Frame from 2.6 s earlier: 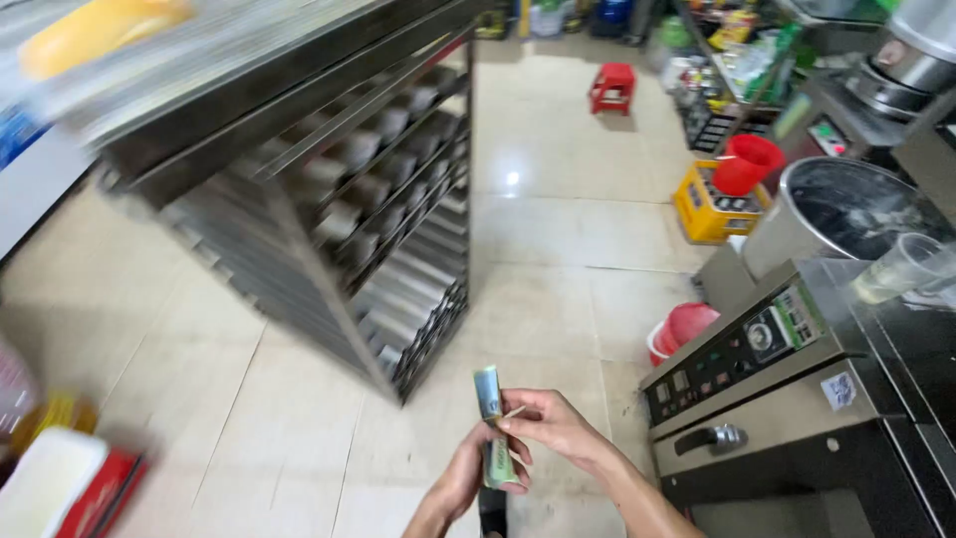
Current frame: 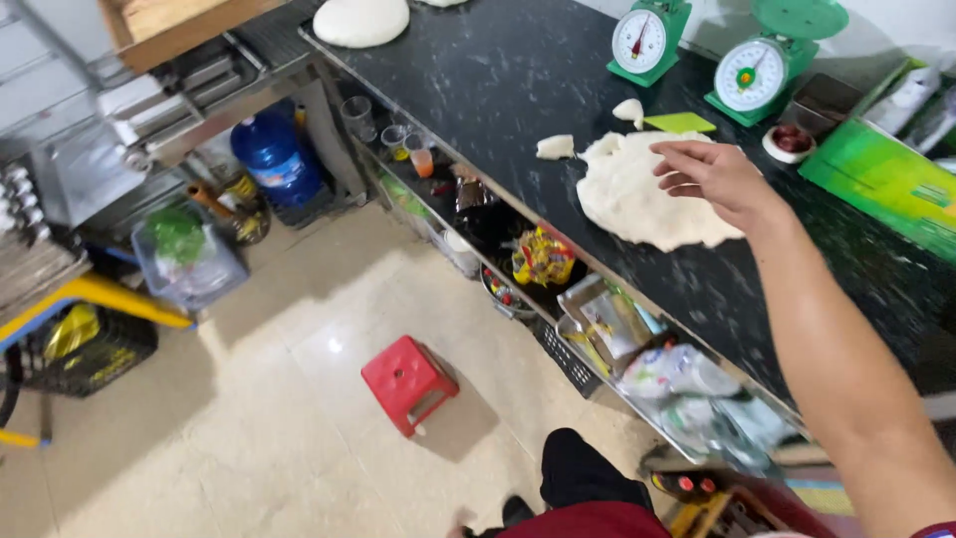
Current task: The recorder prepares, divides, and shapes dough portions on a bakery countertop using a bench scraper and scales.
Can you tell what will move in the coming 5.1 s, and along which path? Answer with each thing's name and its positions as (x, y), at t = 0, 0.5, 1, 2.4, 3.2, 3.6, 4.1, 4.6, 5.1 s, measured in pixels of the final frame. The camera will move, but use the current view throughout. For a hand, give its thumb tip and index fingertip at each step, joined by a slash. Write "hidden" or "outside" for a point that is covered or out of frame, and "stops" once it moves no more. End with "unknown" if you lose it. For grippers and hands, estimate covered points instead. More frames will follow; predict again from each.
lime-green bench scraper: (680, 123) (674, 114) (690, 108) (661, 80) (644, 87) (623, 126) (596, 142) (569, 96) (757, 207)
small dough lump: (629, 111) (629, 111) (629, 111) (629, 111) (586, 133) (599, 150) (570, 143) (518, 124) (788, 156)
flat dough scrap: (554, 146) (554, 146) (554, 146) (554, 146) (554, 146) (554, 146) (545, 125) hidden hidden
right hand: (670, 153)/(654, 152) (682, 83)/(678, 87) (695, 103)/(725, 101) (659, 79)/(675, 87) (620, 103)/(630, 116) (620, 132)/(628, 142) (604, 143)/(612, 161) (570, 101)/(575, 115) (763, 208)/(762, 219)

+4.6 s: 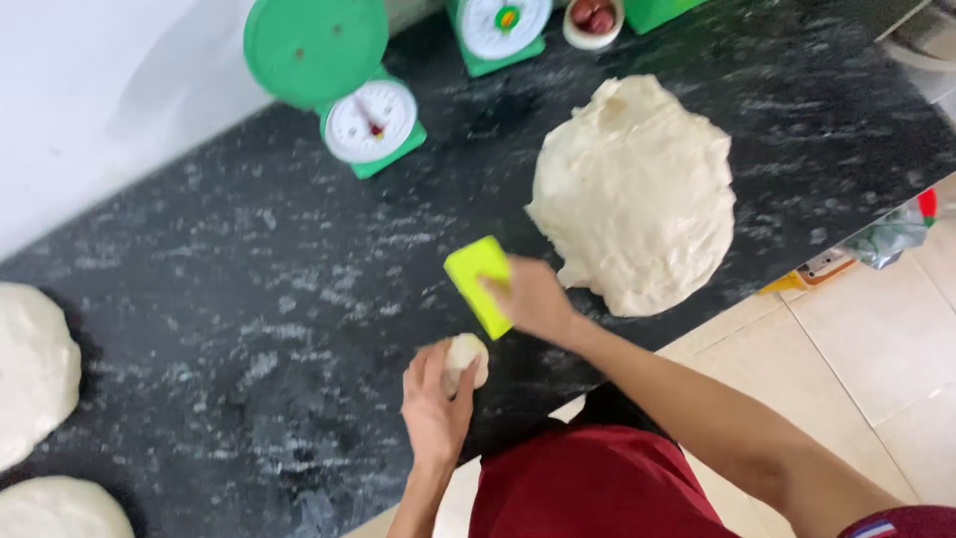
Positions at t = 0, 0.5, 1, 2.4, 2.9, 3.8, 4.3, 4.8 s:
lime-green bench scraper: (482, 284) (812, 141) (796, 89) (626, 129) (582, 220) (610, 214) (718, 221) (576, 215)
large dough portion: (635, 197) (635, 197) (635, 197) (652, 220) (661, 258) (642, 289) (622, 283) (579, 304)
small dough lump: (465, 362) (720, 55) (768, 59) stops
left hand: (464, 364)/(437, 341) (779, 32)/(741, 9) (537, 121)/(536, 105) (591, 186)/(567, 180) (622, 257)/(585, 244) (629, 255)/(610, 232) (680, 218)/(669, 194) (585, 255)/(563, 225)
right hand: (485, 281)/(497, 278) (815, 127)/(800, 129) (787, 89)/(779, 85) (629, 132)/(648, 108) (595, 220)/(585, 219) (619, 221)/(621, 215) (714, 211)/(745, 225) (589, 222)/(597, 224)

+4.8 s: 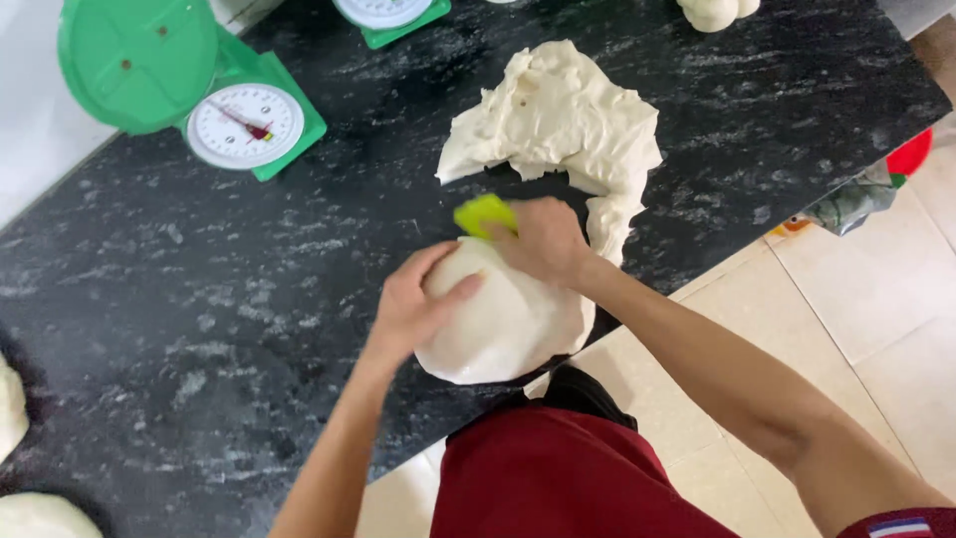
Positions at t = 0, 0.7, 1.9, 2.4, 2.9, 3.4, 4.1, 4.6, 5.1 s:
lime-green bench scraper: (487, 218) (600, 211) (525, 136) (496, 163) (466, 189) (631, 277) (485, 206) (510, 251) (637, 159)
large dough portion: (500, 311) (510, 293) (520, 282) (520, 282) (520, 282) (504, 293) (430, 321) (427, 316) (413, 317)
left hand: (481, 276)/(464, 239) (473, 222)/(466, 246) (328, 302)/(336, 284) outside (222, 290)/(240, 265) (514, 256)/(512, 211) (367, 298)/(351, 274) (460, 270)/(470, 248) (363, 244)/(362, 212)
right hand: (500, 227)/(513, 225) (579, 201)/(598, 203) (484, 139)/(487, 107) unknown

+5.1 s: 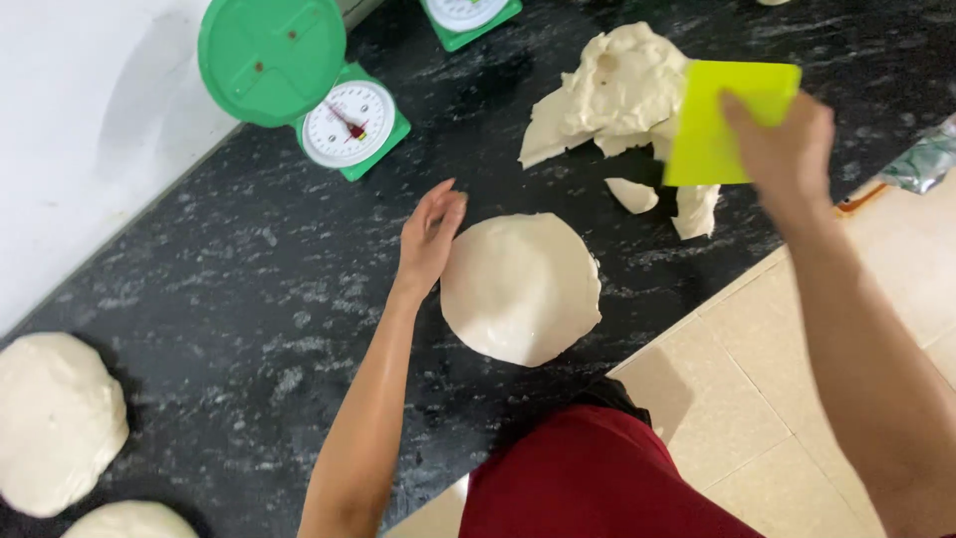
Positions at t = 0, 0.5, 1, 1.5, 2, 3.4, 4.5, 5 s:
lime-green bench scraper: (727, 123) (754, 112) (754, 112) (754, 112) (754, 112) (767, 124) (574, 222) (570, 225)
large dough portion: (520, 288) (525, 286) (516, 291) (451, 197) (242, 21) (278, 50) stops
small dough wedge: (632, 194) (632, 194) (632, 194) (632, 194) (632, 194) (632, 194) (514, 247) (250, 3)
left hand: (475, 217)/(464, 192) (477, 252)/(456, 234) (452, 297)/(425, 269) (391, 211)/(352, 180) (116, 1)/(118, 1) (605, 211)/(594, 189) (522, 253)/(502, 228) outside
right hand: (722, 103)/(729, 109) (566, 241)/(580, 200) (577, 277)/(602, 233) (488, 150)/(477, 129) outside (755, 109)/(791, 104) (561, 212)/(569, 208) (558, 211)/(565, 199)

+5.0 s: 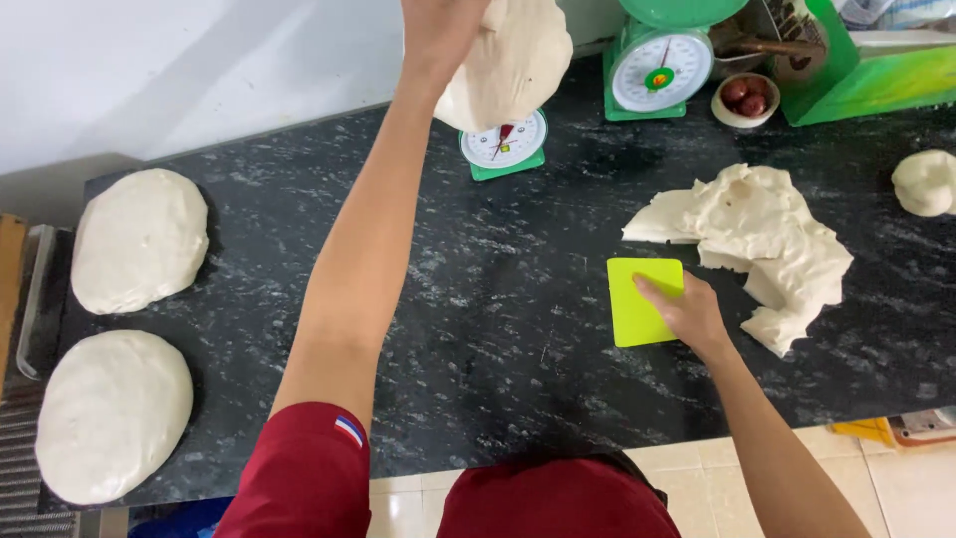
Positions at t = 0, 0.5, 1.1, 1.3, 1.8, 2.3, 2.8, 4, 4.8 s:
large dough portion: (508, 60) (508, 60) (508, 60) (508, 60) (477, 42) (527, 10) (424, 306) (441, 320) (351, 295)
small dough wedge: (490, 15) (455, 167) (424, 305) (424, 305) (424, 305) (424, 305) hidden hidden hidden
left hand: outside outside (419, 284)/(402, 241) (373, 139)/(380, 122) outside outside (380, 296)/(330, 270) (379, 264)/(393, 280) (247, 288)/(281, 277)
right hand: (640, 282)/(649, 277) (641, 281)/(650, 277) (619, 263)/(655, 226) (558, 118)/(577, 104) outside outside (450, 287)/(475, 254) (398, 239)/(433, 263) (341, 243)/(362, 249)

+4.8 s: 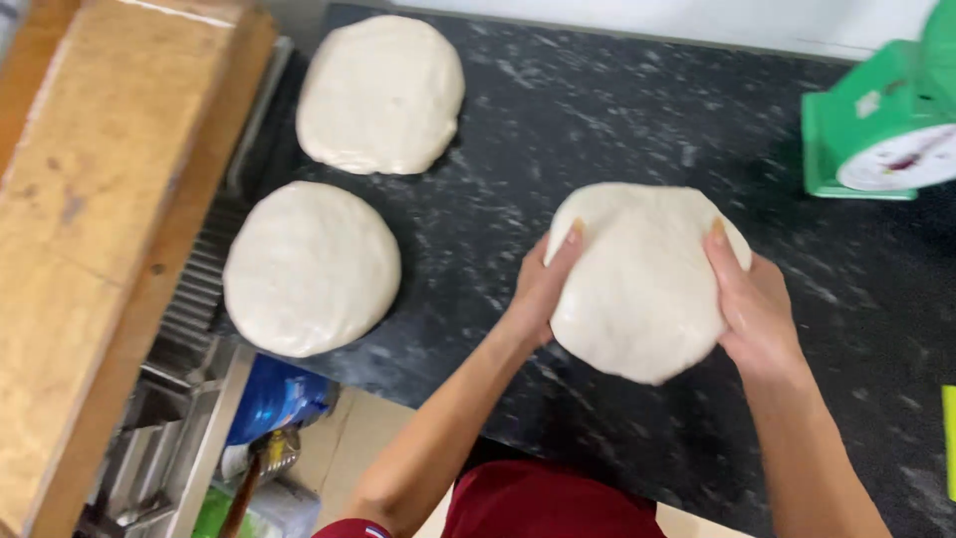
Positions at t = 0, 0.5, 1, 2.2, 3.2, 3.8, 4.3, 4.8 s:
large dough portion: (645, 279) (514, 237) (515, 232) (521, 228) (500, 230) (514, 246) (512, 249) (524, 230)
left hand: (586, 239)/(591, 230) (437, 219)/(404, 191) (540, 201)/(553, 161) (529, 247)/(522, 191) (443, 266)/(422, 229) (535, 190)/(533, 135) (582, 200)/(596, 155) (607, 228)/(616, 171)
right hand: (715, 232)/(697, 238) (550, 187)/(568, 191) (471, 194)/(492, 135) (503, 242)/(528, 188) (404, 169)/(426, 129) (494, 172)/(494, 127) (527, 197)/(533, 139) (558, 224)/(562, 170)

